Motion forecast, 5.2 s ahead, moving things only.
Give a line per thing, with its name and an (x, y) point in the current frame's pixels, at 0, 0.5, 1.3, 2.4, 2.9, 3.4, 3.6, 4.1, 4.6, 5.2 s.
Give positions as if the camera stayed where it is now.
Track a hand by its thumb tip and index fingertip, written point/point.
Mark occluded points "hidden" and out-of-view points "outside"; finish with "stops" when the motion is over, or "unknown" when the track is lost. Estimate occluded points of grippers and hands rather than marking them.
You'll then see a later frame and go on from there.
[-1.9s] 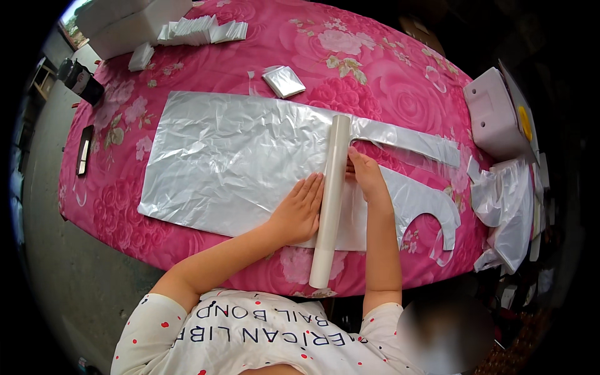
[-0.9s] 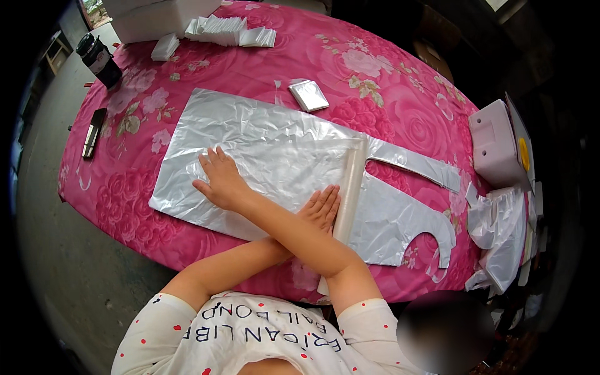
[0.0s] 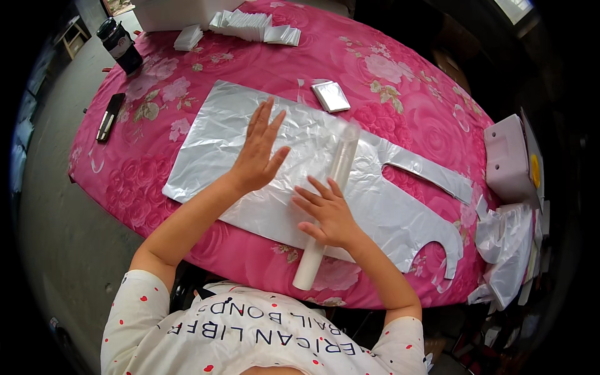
white plastic tube: (329, 204) (247, 177) (213, 162) (258, 222) (251, 228) (241, 254) (242, 258) (299, 199) (298, 205) (321, 205)
translucent plastic apron: (272, 159) (244, 165) (217, 146) (268, 210) (260, 219) (332, 181) (329, 179) (319, 169) (311, 175) (312, 177)
left hand: (288, 149)/(284, 112) (154, 206)/(156, 185) (206, 243)/(207, 222) (226, 271)/(238, 267) (213, 277)/(234, 278) (186, 301)/(202, 295) (191, 289)/(203, 276) (276, 242)/(291, 218) (291, 271)/(303, 229) (286, 272)/(306, 234)
right hand: (296, 228)/(295, 198) (258, 191)/(252, 168) (202, 145)/(222, 131) (320, 142)/(321, 140) (308, 163)/(308, 168) (380, 137)/(379, 141) (378, 134)/(376, 137) (349, 129)/(348, 131) (309, 211)/(314, 188) (334, 217)/(340, 193)

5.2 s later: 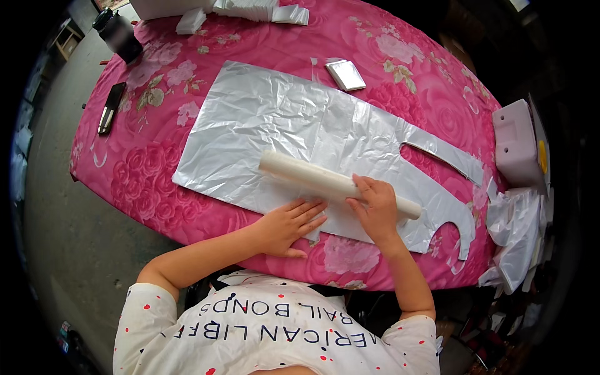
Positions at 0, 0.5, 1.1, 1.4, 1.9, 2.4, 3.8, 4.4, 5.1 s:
white plastic tube: (341, 186) (349, 106) (346, 111) stops
translucent plastic apron: (330, 157) (322, 169) (317, 207) (322, 203) (326, 172) (331, 162) (326, 170) (335, 171) hidden
left hand: (307, 256)/(326, 216) (297, 256)/(315, 234) (297, 230)/(316, 209) (309, 198)/(320, 175) (316, 194)/(323, 161) (310, 177)/(322, 158) (328, 188)/(320, 138) (323, 194)/(311, 145) (237, 267)/(243, 269)
right hand: (353, 198)/(360, 173) (355, 113)/(356, 94) (332, 199)/(324, 185) (336, 189)/(331, 179) (334, 169)/(341, 164) (344, 170)/(334, 155) (327, 160)/(331, 175) (331, 174)/(336, 160) (227, 268)/(222, 234)

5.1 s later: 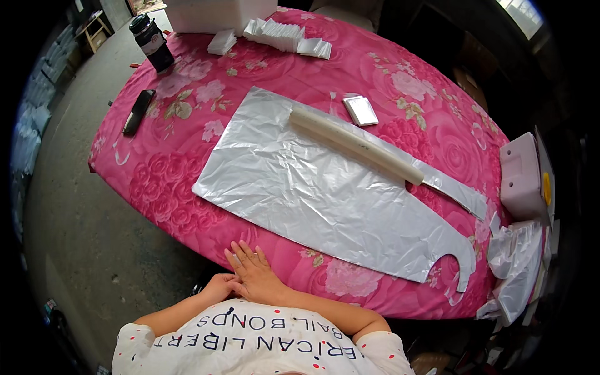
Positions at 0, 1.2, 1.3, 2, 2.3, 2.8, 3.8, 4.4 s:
white plastic tube: (357, 146) (357, 146) (357, 146) (357, 146) (357, 146) (361, 168) (375, 225) (384, 228)
translucent plastic apron: (314, 183) (314, 183) (314, 183) (314, 183) (314, 183) (314, 183) (364, 203) (338, 189)
left hand: (241, 280)/(247, 282) (338, 297)/(363, 279) (337, 301)/(363, 283) (327, 349)/(358, 337) (321, 304)/(341, 290) (304, 275)/(318, 258) (373, 250)/(387, 222) (302, 194)/(302, 200)
right hand: (232, 278)/(232, 246) outside outside unknown

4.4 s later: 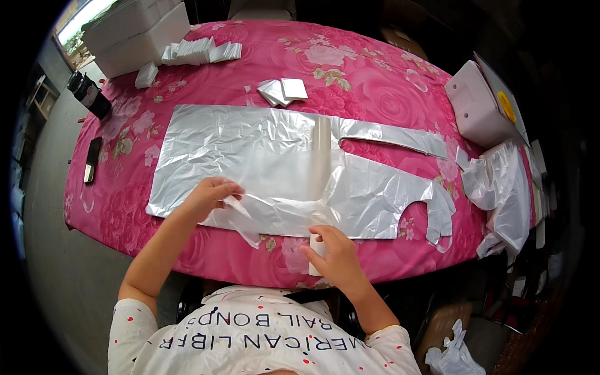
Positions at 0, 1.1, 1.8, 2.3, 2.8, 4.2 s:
white plastic tube: (321, 193) (324, 190) (324, 190) (324, 190) (316, 193) (165, 174)
translucent plastic apron: (262, 171) (254, 168) (260, 166) (248, 167) (234, 163) (177, 148)
left hand: (236, 187)/(240, 193) (310, 205)/(312, 177) (308, 207)/(310, 178) (314, 208)/(317, 179) (292, 127)/(297, 128) (177, 238)/(145, 219)
right hand: (304, 248)/(317, 229) (331, 148)/(327, 159) (460, 118)/(452, 103) (184, 164)/(186, 148) (313, 198)/(319, 168) (152, 184)/(150, 159)

